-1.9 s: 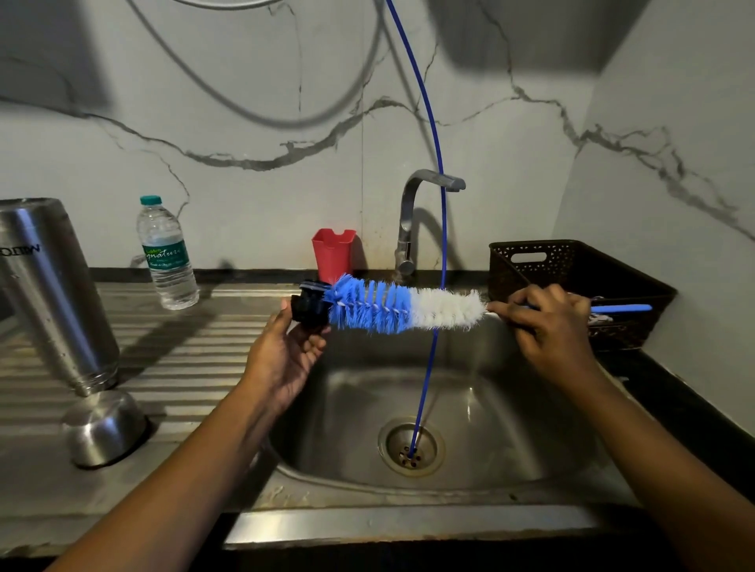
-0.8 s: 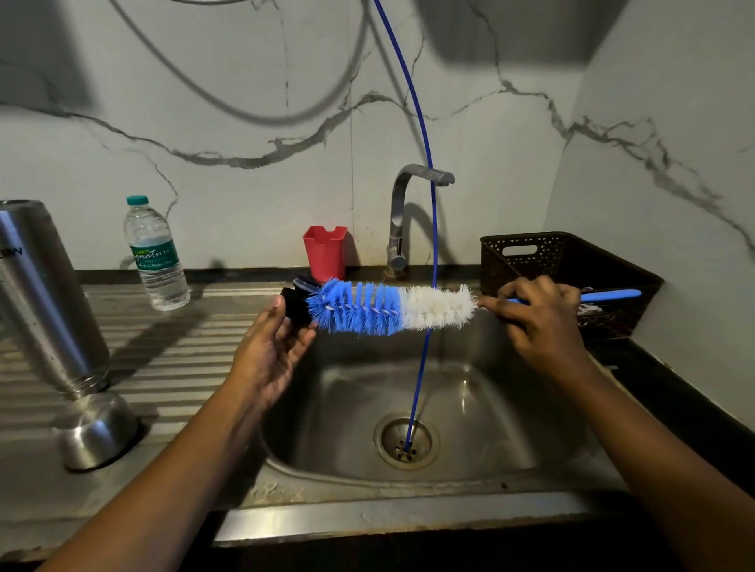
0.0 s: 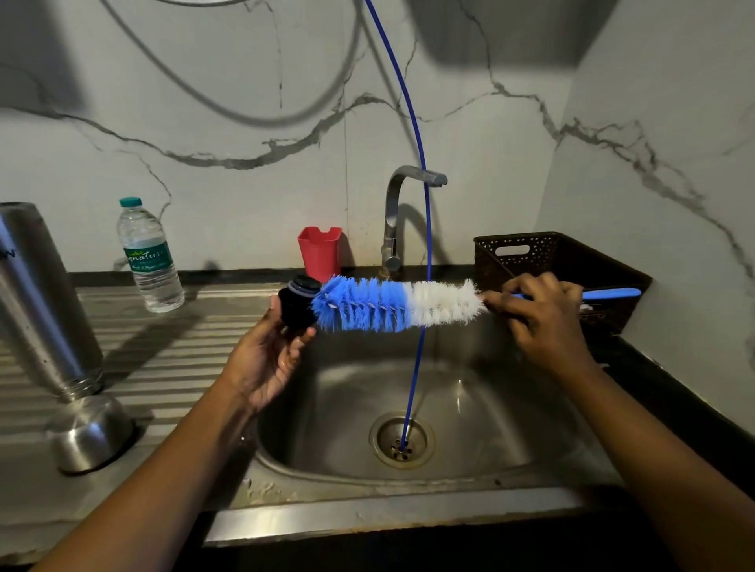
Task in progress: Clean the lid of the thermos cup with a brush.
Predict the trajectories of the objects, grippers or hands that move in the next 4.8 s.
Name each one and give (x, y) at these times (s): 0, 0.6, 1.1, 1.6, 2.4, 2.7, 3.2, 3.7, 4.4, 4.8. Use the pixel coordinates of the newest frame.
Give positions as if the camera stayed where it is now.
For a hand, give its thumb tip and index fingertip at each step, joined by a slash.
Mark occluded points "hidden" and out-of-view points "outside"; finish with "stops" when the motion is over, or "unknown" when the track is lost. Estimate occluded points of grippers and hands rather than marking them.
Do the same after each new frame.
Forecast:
black thermos lid: (297, 303) (301, 316) (319, 322) (323, 308) (313, 314) (310, 321) (321, 316) (310, 322) (297, 300) (299, 295)
blue and white bottle brush: (408, 304) (391, 290) (388, 294) (389, 309) (392, 297) (401, 304) (377, 297) (395, 305) (404, 301) (405, 296)
left hand: (280, 308)/(310, 302) (286, 317)/(314, 307) (305, 320)/(334, 310) (313, 307)/(324, 302) (302, 310)/(308, 308) (306, 320)/(300, 318) (311, 319)/(298, 322) (299, 317)/(292, 314) (296, 309)/(296, 308) (294, 305)/(297, 300)
right hand: (506, 308)/(482, 294) (488, 314)/(464, 295) (479, 322)/(457, 304) (469, 319)/(453, 307) (473, 331)/(454, 309) (485, 334)/(465, 317) (453, 338)/(435, 321) (476, 340)/(459, 323) (470, 331)/(458, 318) (473, 326)/(457, 318)

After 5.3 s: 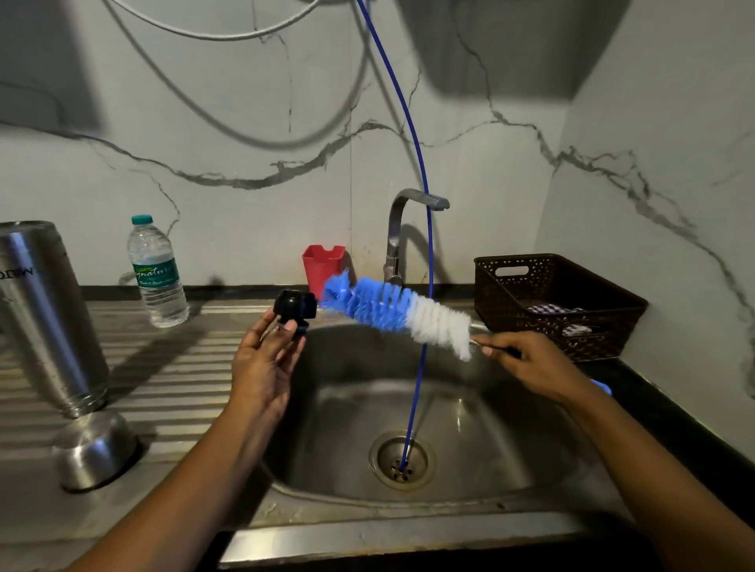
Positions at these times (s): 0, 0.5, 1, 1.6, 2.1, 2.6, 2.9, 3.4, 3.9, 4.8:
black thermos lid: (295, 309) (309, 311) (310, 307) (326, 325) (343, 337) (311, 321) (306, 318) (316, 327) (322, 321) (344, 327)
blue and white bottle brush: (410, 313) (387, 320) (403, 312) (414, 319) (416, 322) (412, 311) (407, 314) (385, 313) (400, 311) (457, 214)
left hand: (294, 326)/(280, 310) (308, 331)/(288, 305) (300, 322)/(298, 303) (315, 328)/(333, 326) (323, 339)/(341, 340) (294, 322)/(311, 323) (290, 319)/(307, 320) (305, 323)/(320, 321) (310, 322)/(323, 322) (328, 347)/(336, 321)
right hand: (482, 352)/(469, 339) (461, 363)/(447, 341) (476, 359)/(459, 341) (480, 359)/(471, 347) (485, 365)/(473, 350) (486, 350)/(469, 332) (479, 355)/(465, 338) (459, 361)/(443, 340) (469, 362)/(456, 337) (453, 308)/(448, 316)

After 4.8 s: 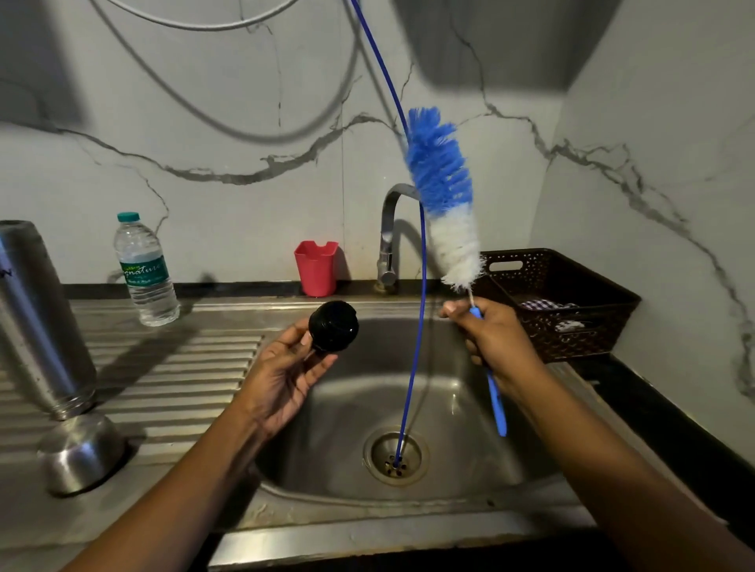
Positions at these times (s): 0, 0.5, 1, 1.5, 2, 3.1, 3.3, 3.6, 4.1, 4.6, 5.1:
black thermos lid: (333, 327) (349, 340) (353, 352) (353, 345) (349, 351) (316, 350) (328, 356) (320, 348) (316, 350) stops
blue and white bottle brush: (448, 210) (355, 248) (358, 263) (355, 250) (322, 262) (385, 359) (388, 354) (391, 366) (387, 359) (393, 365) (376, 355)
left hand: (316, 348)/(326, 320) (341, 364)/(335, 324) (352, 362)/(345, 334) (348, 358)/(341, 330) (363, 370)/(343, 333) (338, 364)/(325, 334) (352, 370)/(336, 338) (340, 365)/(324, 333) stops
right hand: (444, 306)/(440, 314) (364, 313)/(369, 335) (366, 329)/(366, 351) (372, 339)/(373, 355) (374, 339)/(383, 360) (459, 413)/(434, 378) (461, 406)/(436, 371) (469, 413)/(444, 374) (466, 414)/(439, 372) (474, 416)/(445, 376) (453, 413)/(429, 372)

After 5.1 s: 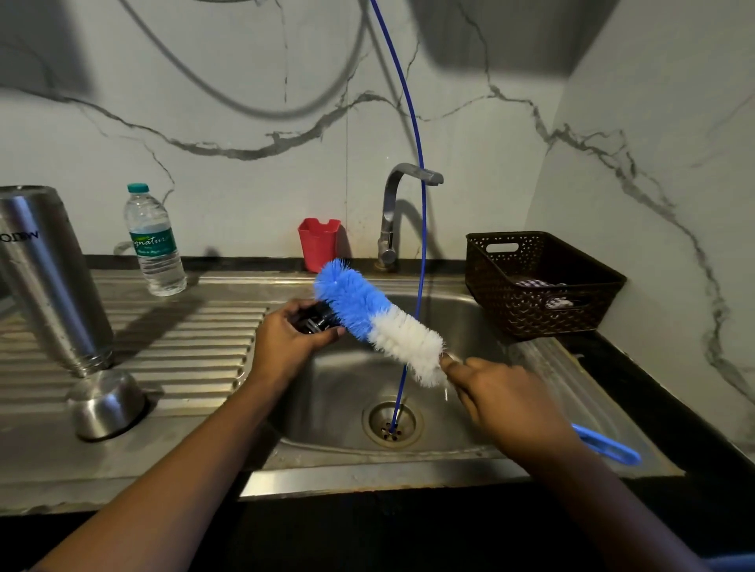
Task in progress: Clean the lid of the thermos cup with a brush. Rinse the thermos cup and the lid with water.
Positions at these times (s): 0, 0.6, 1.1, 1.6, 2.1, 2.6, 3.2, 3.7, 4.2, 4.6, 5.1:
black thermos lid: (316, 318) (319, 317) (313, 307) (220, 295) (265, 290) (308, 338) (326, 346) (236, 301) (197, 331) (193, 332) (189, 334)
blue and white bottle brush: (379, 322) (382, 321) (403, 282) (355, 159) (368, 224) (363, 222) (362, 225) (360, 229) (354, 233) (360, 231) (342, 173)
left hand: (347, 331)/(324, 303) (349, 331)/(324, 301) (330, 322)/(311, 294) (246, 305)/(202, 285) (277, 305)/(269, 284) (325, 349)/(316, 323) (316, 353)/(345, 325) (263, 313)/(226, 288) (217, 337)/(175, 323) (227, 308)/(177, 263) (277, 331)/(267, 308)
right hand: (449, 374)/(427, 339) (447, 375)/(427, 346) (458, 328)/(447, 316) (411, 196)/(408, 183) (417, 268)/(417, 256) (416, 268)/(416, 256) (418, 268)/(417, 255) (414, 272)/(413, 256) (408, 277)/(408, 259) (417, 272)/(414, 259) (387, 133)/(383, 131)

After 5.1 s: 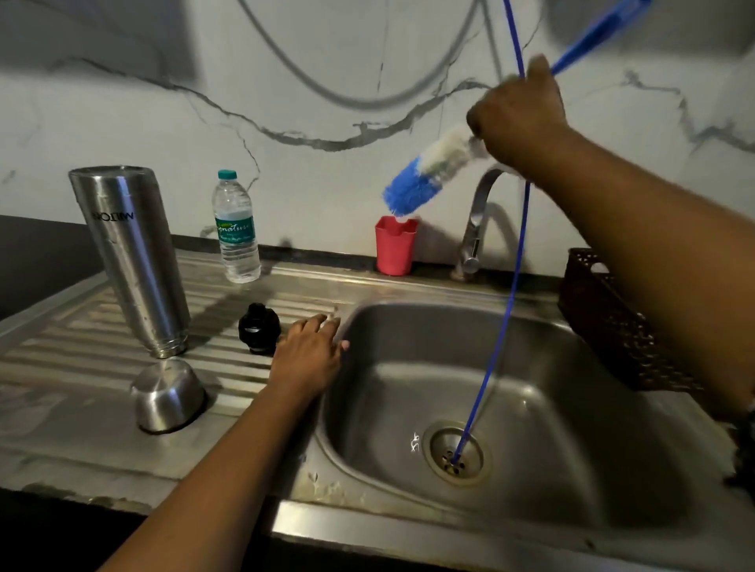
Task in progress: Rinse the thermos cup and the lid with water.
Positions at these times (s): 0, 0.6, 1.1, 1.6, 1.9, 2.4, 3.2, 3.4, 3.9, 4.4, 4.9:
blue and white bottle brush: (434, 170) (408, 198) stops
steel thermos bottle: (136, 259) (136, 259) (136, 259) (136, 259) (136, 259) (136, 259) (136, 259) (137, 266) (282, 117) (512, 287) (498, 311)
left hand: (346, 337)/(338, 310) (341, 342)/(337, 317) (342, 344)/(337, 315) (341, 344)/(338, 318) (341, 345)/(338, 319) (349, 346)/(339, 324) (132, 314)/(92, 291) (167, 329)/(137, 293) (254, 219)/(220, 146) (433, 317)/(438, 308) (432, 347)/(435, 331)
right hand: (498, 124)/(493, 122) (432, 153)/(428, 144) (432, 152)/(416, 142) (456, 185)/(451, 162) (457, 271)/(486, 246) (452, 291)/(453, 252) (67, 176)/(146, 136) (68, 210)/(140, 174) (305, 31)/(362, 30) (569, 258)/(581, 264) (550, 279)/(556, 282)

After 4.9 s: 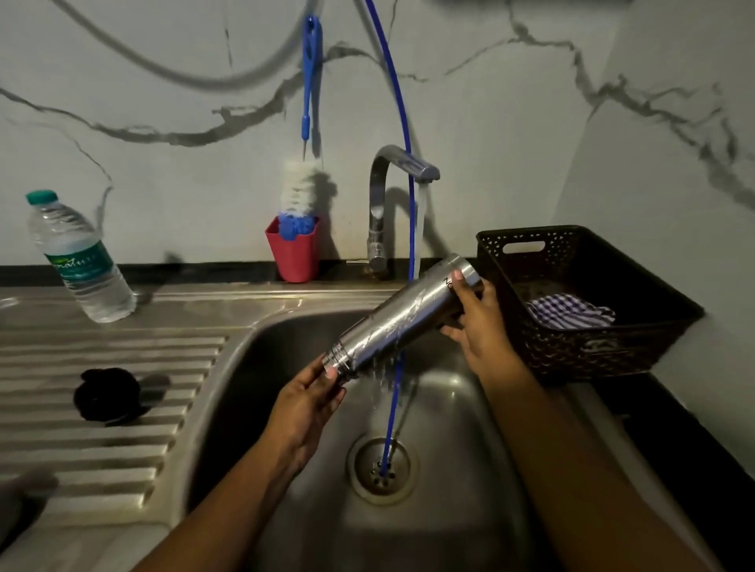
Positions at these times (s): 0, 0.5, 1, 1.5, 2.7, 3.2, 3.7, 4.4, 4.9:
steel thermos bottle: (403, 318) (401, 314) (410, 306) (382, 313) (363, 307) (370, 303) (383, 303) (386, 322) (413, 373)
left hand: (333, 372)/(336, 351) (338, 369)/(340, 348) (351, 364)/(352, 344) (313, 348)/(327, 355) (301, 344)/(314, 353) (302, 344)/(313, 349) (305, 334)/(326, 352) (310, 333)/(317, 343) (338, 345)/(341, 340)
right hand: (452, 277)/(464, 274) (448, 278)/(461, 267) (448, 276)/(468, 262) (425, 285)/(441, 267) (409, 289)/(419, 260) (416, 281)/(434, 265) (431, 271)/(448, 266) (439, 278)/(438, 303) (462, 403)/(458, 395)

